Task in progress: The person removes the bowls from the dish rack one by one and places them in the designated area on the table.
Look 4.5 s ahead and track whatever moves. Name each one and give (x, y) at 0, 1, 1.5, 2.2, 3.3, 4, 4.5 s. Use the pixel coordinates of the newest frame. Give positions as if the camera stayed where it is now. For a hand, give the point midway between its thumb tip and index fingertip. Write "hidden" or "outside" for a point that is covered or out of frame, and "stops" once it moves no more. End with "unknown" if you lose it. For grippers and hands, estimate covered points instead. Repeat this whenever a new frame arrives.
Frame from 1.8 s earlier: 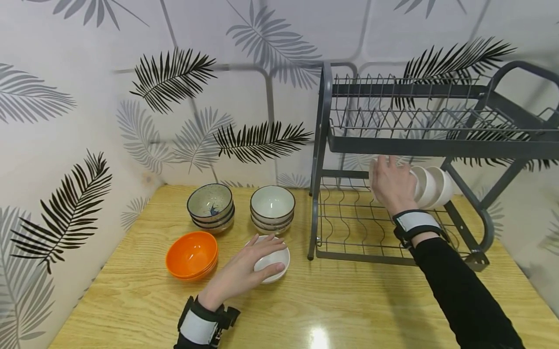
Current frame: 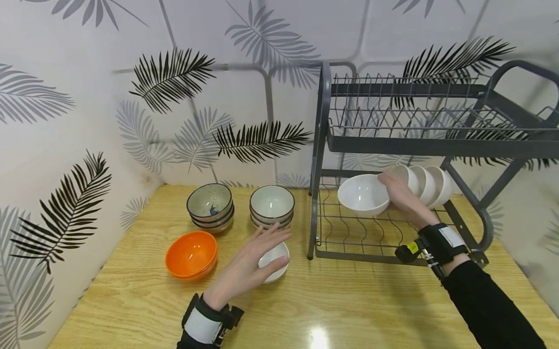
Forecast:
white ceramic bowl: hidden (344, 234) (339, 249) (329, 257) (275, 249) (265, 252) (265, 253)
left hand: (290, 241) (326, 246) (334, 266) (321, 278) (277, 270) (268, 270) (268, 271)

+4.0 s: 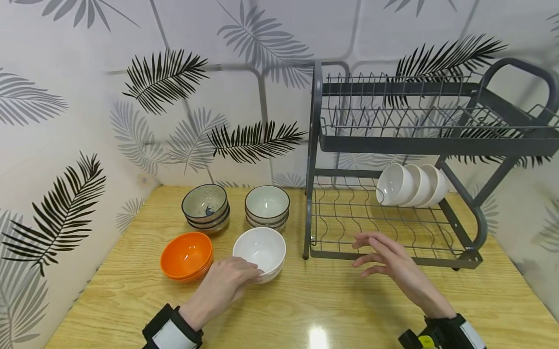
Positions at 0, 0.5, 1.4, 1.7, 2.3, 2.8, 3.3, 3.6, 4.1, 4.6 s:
left hand: (263, 271) (263, 271) (262, 272) (262, 272) (267, 269) (268, 264) stops
right hand: (356, 233) (357, 235) (361, 238) (363, 237) (370, 233) (378, 223) (384, 208) (392, 196) (392, 180) (390, 177)

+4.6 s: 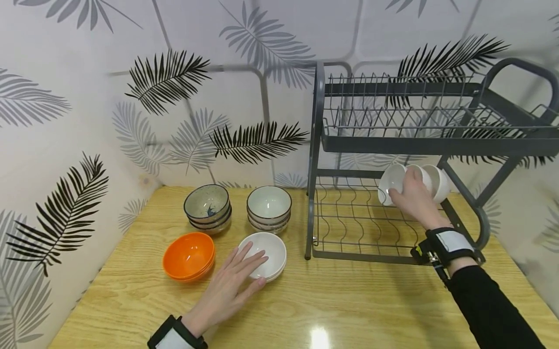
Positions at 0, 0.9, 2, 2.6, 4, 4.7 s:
white ceramic bowl: (396, 184) (393, 184) (392, 177) (381, 185) (364, 230) (343, 254)
right hand: (392, 177) (375, 171) (379, 161) (387, 164) (367, 203) (345, 224)

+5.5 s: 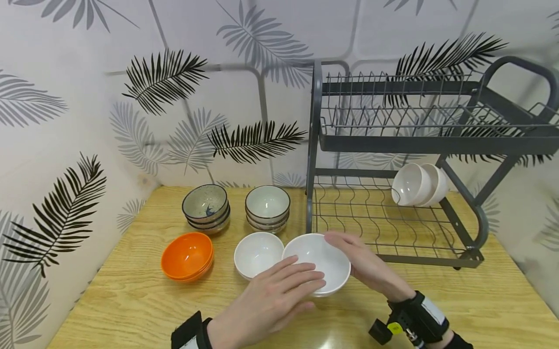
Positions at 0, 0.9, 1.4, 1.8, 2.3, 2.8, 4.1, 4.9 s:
white ceramic bowl: (317, 264) (302, 262) (283, 251) (269, 246) (261, 247) (260, 249) stops
left hand: (318, 285) (299, 284) (282, 271) (272, 265) (265, 264) (263, 265) (266, 267) (273, 261)
right hand: (320, 232) (320, 234) (327, 231) (333, 229) (337, 231) (338, 232) (348, 231) (381, 206)

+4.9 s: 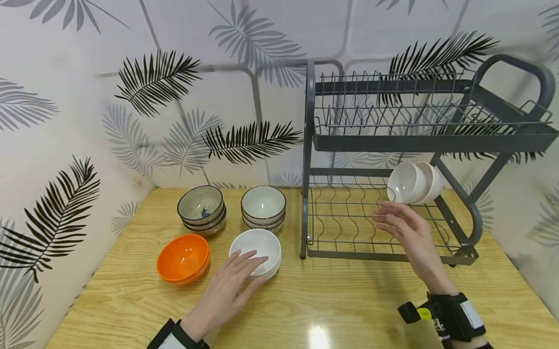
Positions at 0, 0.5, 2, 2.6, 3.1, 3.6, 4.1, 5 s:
white ceramic bowl: (406, 183) (406, 183) (405, 183) (403, 183) (402, 182) (403, 175) (385, 181) (360, 209)
left hand: (269, 262) (268, 260) (266, 256) (266, 257) (265, 257) (267, 256) (268, 257) (282, 254)
right hand: (376, 205) (387, 190) (399, 176) (392, 171) (385, 169) (386, 158) (385, 159) (365, 183)

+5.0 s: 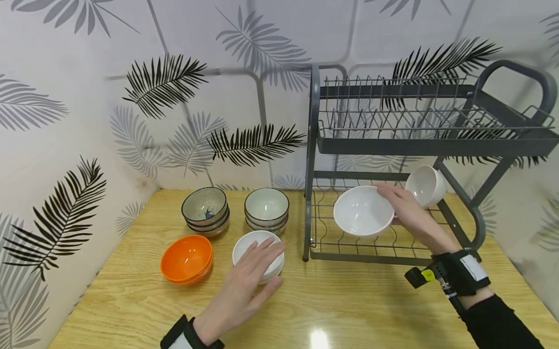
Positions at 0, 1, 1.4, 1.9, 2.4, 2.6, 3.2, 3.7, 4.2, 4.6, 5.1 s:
white ceramic bowl: (363, 211) (336, 252) (324, 257) (317, 260) (280, 245) (268, 243) (259, 247) stops
left hand: (285, 255) (328, 271) (330, 276) (321, 280) (293, 264) (283, 262) (273, 261) (273, 268) (274, 267) (276, 260) (278, 256)
right hand: (368, 186) (340, 222) (330, 227) (325, 228) (329, 228) (330, 227) (336, 225) (337, 225) (338, 225) (343, 219) (374, 193)

